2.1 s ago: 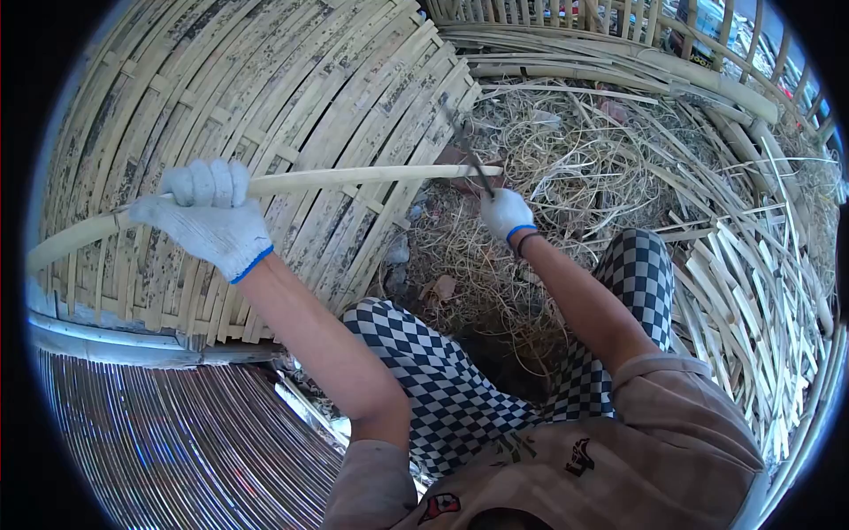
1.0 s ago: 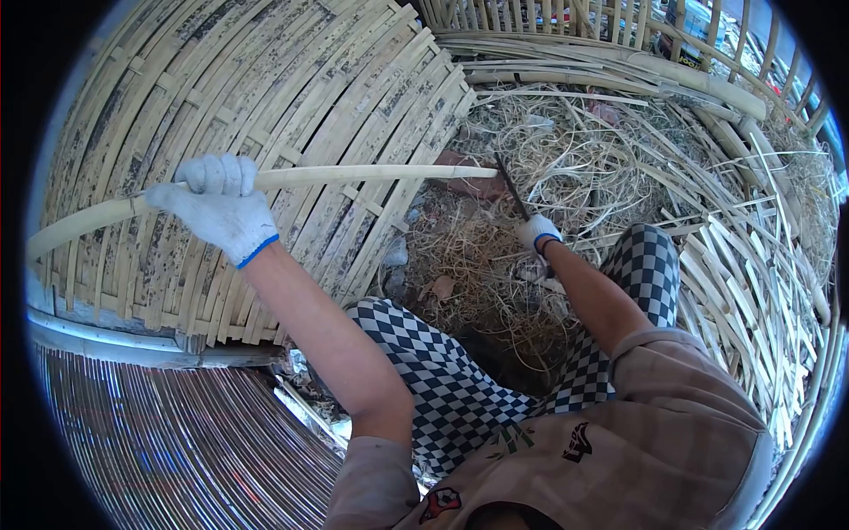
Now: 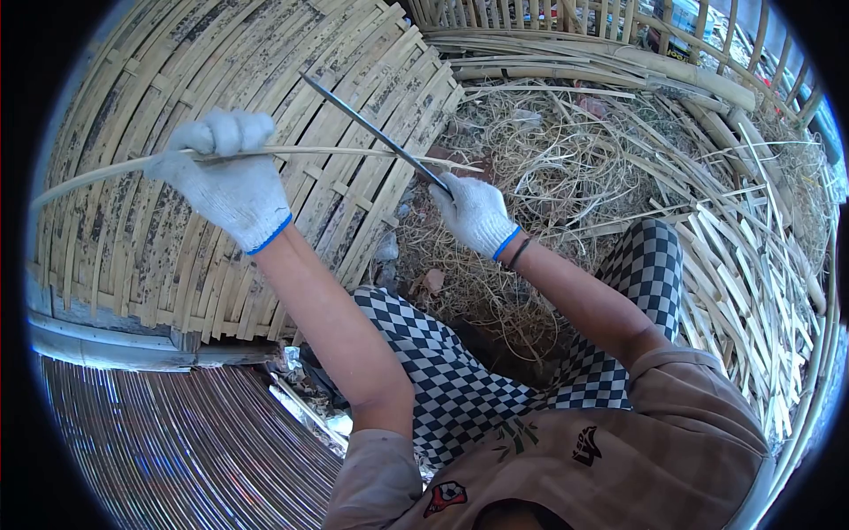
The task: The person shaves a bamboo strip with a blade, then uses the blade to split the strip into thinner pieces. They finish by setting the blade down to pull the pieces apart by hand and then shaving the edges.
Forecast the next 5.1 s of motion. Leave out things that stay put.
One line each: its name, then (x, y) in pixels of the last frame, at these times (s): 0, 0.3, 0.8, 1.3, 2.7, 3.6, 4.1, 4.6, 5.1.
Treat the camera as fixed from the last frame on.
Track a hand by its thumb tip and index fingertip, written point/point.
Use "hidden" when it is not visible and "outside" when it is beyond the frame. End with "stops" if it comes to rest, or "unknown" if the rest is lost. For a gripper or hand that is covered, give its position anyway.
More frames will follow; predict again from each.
long pale bamboo strip: (259, 152) (272, 158) (278, 168) (273, 172) (268, 142) (291, 146) (292, 145) (287, 148) (284, 150)
dark steel machete: (391, 146) (444, 154) (437, 154) (466, 165) (486, 168) (366, 143) (367, 142) (365, 143) (388, 143)
left hand: (135, 180)/(211, 161) (138, 187)/(203, 179) (138, 206)/(195, 191) (138, 212)/(198, 195) (154, 129)/(198, 139) (157, 124)/(209, 159) (157, 125)/(210, 164) (161, 128)/(211, 169) (159, 132)/(209, 168)
right hand: (436, 190)/(447, 191) (456, 187)/(465, 196) (458, 191)/(467, 197) (482, 195)/(488, 202) (500, 199)/(508, 203) (419, 191)/(428, 190) (421, 190)/(427, 184) (417, 189)/(427, 187) (432, 184)/(443, 189)

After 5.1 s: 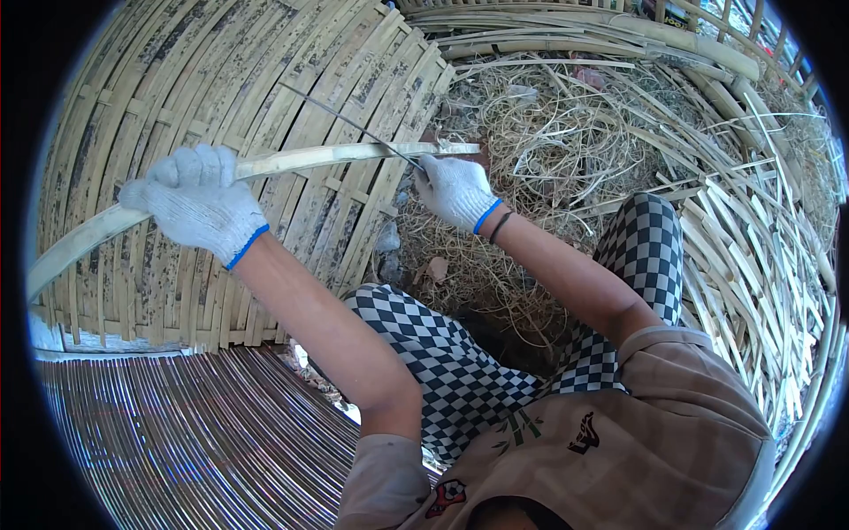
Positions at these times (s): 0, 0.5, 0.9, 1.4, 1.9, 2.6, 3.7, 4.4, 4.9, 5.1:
long pale bamboo strip: (252, 168) (252, 172) (250, 176) (251, 176) (258, 171) (261, 173) (269, 190) stops
dark steel machete: (371, 136) (385, 137) (452, 151) (476, 165) (489, 169) (468, 159) (446, 139) (435, 161) (471, 175) (480, 179)
left hand: (124, 177)/(178, 202) (127, 180)/(176, 209) (133, 182)/(178, 215) (130, 182)/(178, 213) (131, 182)/(177, 211) (118, 195)/(176, 211) (122, 282)/(177, 244) (124, 264)/(177, 236) stops
right hand: (423, 175)/(435, 179) (433, 175)/(444, 176) (467, 182)/(476, 187) (487, 194)/(496, 198) (496, 198)/(502, 201) (480, 191)/(488, 195) (461, 178)/(468, 183) (458, 188)/(462, 189) (482, 192)/(486, 198) (490, 206)/(497, 206)

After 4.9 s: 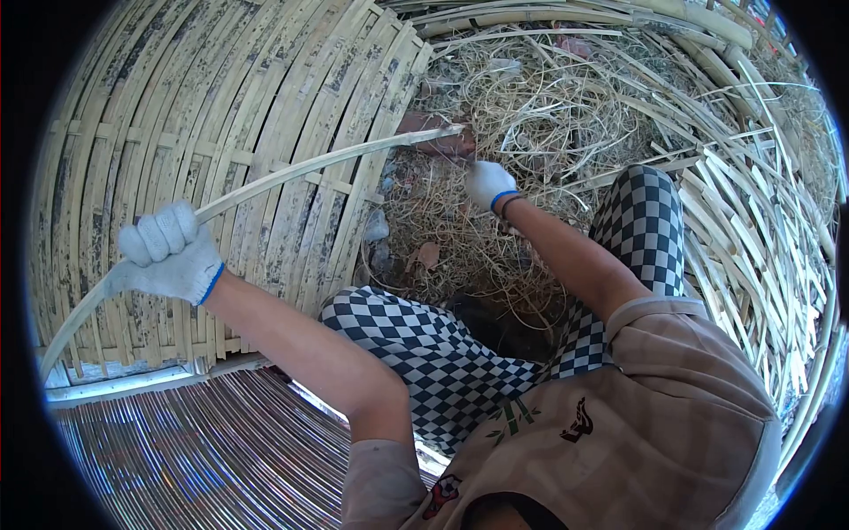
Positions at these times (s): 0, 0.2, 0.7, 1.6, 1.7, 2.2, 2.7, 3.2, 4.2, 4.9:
long pale bamboo strip: (231, 200) (231, 198) (206, 185) (221, 195) (222, 202) (223, 200) (222, 193) (230, 202) (232, 204) (221, 208)
dark steel machete: (455, 156) (465, 159) (379, 131) (346, 151) (413, 130) (425, 140) (358, 130) (350, 146) (382, 153) (492, 169)
left hand: (103, 298)/(150, 265) (105, 296)/(151, 262) (88, 275)/(132, 235) (100, 315)/(146, 256) (108, 322)/(151, 262) (108, 320)/(153, 260) (87, 328)/(130, 265) (99, 324)/(138, 275) (103, 317)/(143, 273) (106, 322)/(144, 275)
right hand: (468, 173)/(472, 179) (478, 187)/(486, 187) (418, 171)/(429, 172) (403, 179)/(411, 176) (440, 173)/(446, 175) (452, 173)/(457, 175) (406, 173)/(418, 172) (411, 179)/(418, 177) (439, 178)/(440, 173) (503, 199)/(507, 201)

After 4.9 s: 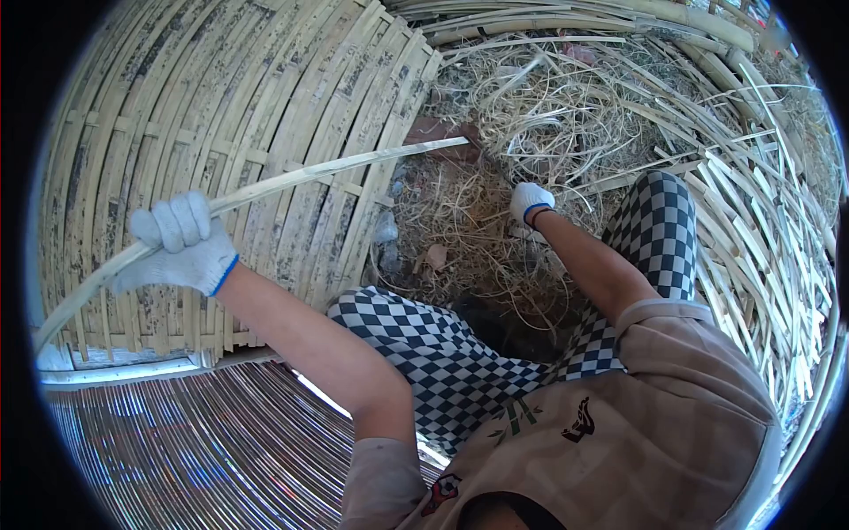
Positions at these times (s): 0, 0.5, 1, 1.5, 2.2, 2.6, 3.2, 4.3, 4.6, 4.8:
long pale bamboo strip: (237, 197) (243, 191) (242, 191) (241, 192) (239, 163) (237, 167) (253, 157) (254, 176) stops
dark steel machete: (499, 172) (420, 150) (456, 161) (490, 163) (341, 140) (457, 150) (410, 127) (412, 137) (483, 164) (430, 141)
left hand: (118, 300)/(160, 256) (114, 301)/(162, 249) (110, 299)/(159, 245) (117, 299)/(161, 247) (94, 228)/(153, 209) (106, 206)/(158, 202) (100, 225)/(157, 203) (112, 264)/(163, 228) stops
right hand: (509, 202)/(513, 204) (447, 177)/(455, 179) (475, 190)/(480, 190) (498, 202)/(504, 199) (394, 178)/(400, 168) (459, 183)/(469, 183) (433, 156)/(443, 165) (452, 168)/(455, 170) (483, 188)/(493, 187) (463, 173)/(466, 176)

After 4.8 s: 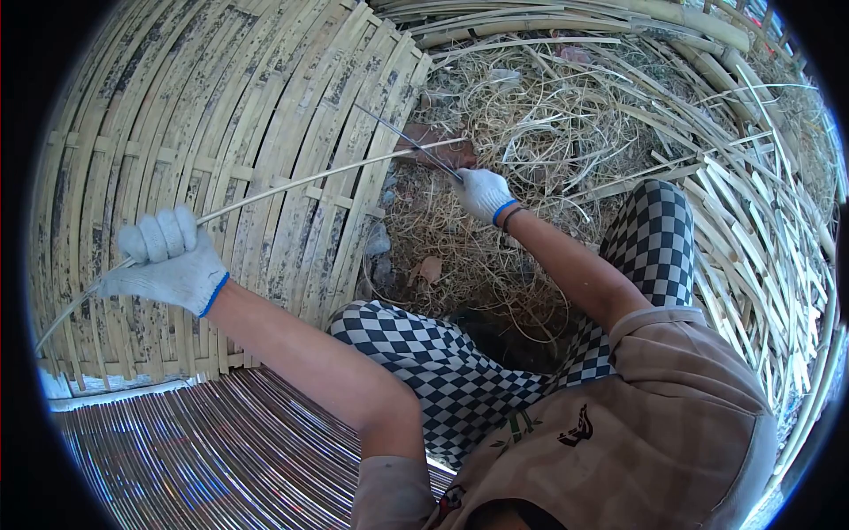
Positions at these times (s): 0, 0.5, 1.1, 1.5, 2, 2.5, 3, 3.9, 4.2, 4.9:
long pale bamboo strip: (235, 205) (176, 253) (212, 179) (224, 180) (222, 209) (242, 197) (407, 19) hidden hidden hidden
dark steel machete: (422, 148) (487, 177) (503, 216) (492, 197) stops
left hand: (97, 301)/(146, 263) (93, 313)/(101, 275) (138, 214)/(143, 177) (171, 212)/(177, 174) (158, 255)/(158, 207) (191, 223)/(179, 209) (443, 223)/(439, 192) (491, 202)/(482, 184) (537, 218)/(526, 198) (639, 172)/(627, 160)
right hand: (458, 184)/(462, 186) (485, 210)/(500, 187) (517, 283)/(526, 270) (506, 283)/(517, 271) (486, 293)/(486, 273) (500, 294)/(513, 287) (513, 258)/(516, 255) (674, 234)/(683, 226) (695, 222)/(698, 210) (667, 193)/(672, 179)

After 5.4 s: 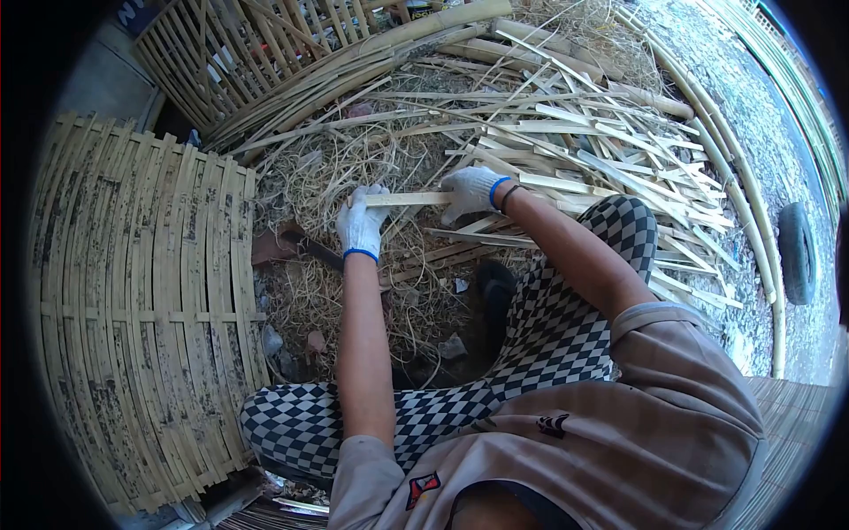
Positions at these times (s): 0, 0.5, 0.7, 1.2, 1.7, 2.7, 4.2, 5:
dark steel machete: (330, 257) (330, 257) (330, 257) (330, 257) (330, 257) (322, 256) (189, 238) (115, 201)
long pale bamboo strip: (511, 197) (437, 170) (400, 168) (323, 188) (218, 241) (126, 439) (90, 439) (54, 291)
left hand: (362, 190)/(363, 189) (279, 165)/(282, 164) (210, 181)/(219, 178) (94, 261)/(104, 262) (72, 372)/(77, 359) unknown
right hand: (450, 224)/(449, 192) (490, 170)/(488, 160) (500, 168)/(502, 163) (531, 149)/(528, 132) (409, 147)/(407, 136) (347, 294)/(343, 280) (221, 296)/(213, 268) (106, 253)/(105, 222)

